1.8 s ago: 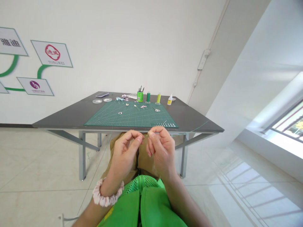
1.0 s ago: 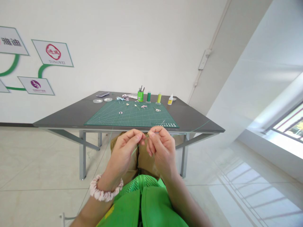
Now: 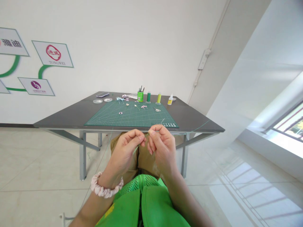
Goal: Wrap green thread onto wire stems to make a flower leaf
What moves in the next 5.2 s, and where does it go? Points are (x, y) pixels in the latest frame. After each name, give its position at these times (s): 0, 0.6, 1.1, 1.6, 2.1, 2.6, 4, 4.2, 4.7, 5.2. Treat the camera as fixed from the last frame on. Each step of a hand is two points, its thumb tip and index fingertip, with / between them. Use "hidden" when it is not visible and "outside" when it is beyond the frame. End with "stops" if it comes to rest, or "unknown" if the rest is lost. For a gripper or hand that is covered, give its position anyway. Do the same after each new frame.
right hand: (150, 129)/(149, 134) (146, 132)/(147, 136) stops

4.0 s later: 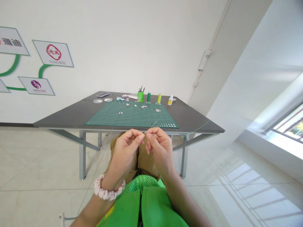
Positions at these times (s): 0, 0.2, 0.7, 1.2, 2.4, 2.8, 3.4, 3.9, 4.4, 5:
left hand: (146, 135)/(142, 140) (144, 136)/(142, 140) (143, 136)/(142, 140) (143, 136)/(143, 140) (147, 137)/(144, 147) (147, 136)/(144, 145) (148, 136)/(145, 140) (142, 136)/(145, 139) (144, 137)/(148, 141) (147, 138)/(148, 142)

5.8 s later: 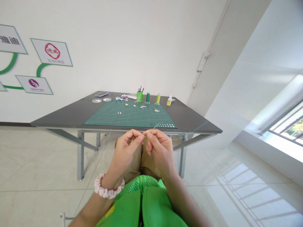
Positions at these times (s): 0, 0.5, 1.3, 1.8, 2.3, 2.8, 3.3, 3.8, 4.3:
left hand: (145, 136)/(143, 142) (143, 136)/(144, 140) (143, 137)/(144, 142) (145, 134)/(145, 147) (149, 136)/(144, 148) (147, 137)/(143, 143) (144, 138)/(144, 145) (143, 138)/(145, 146) (145, 136)/(142, 145)

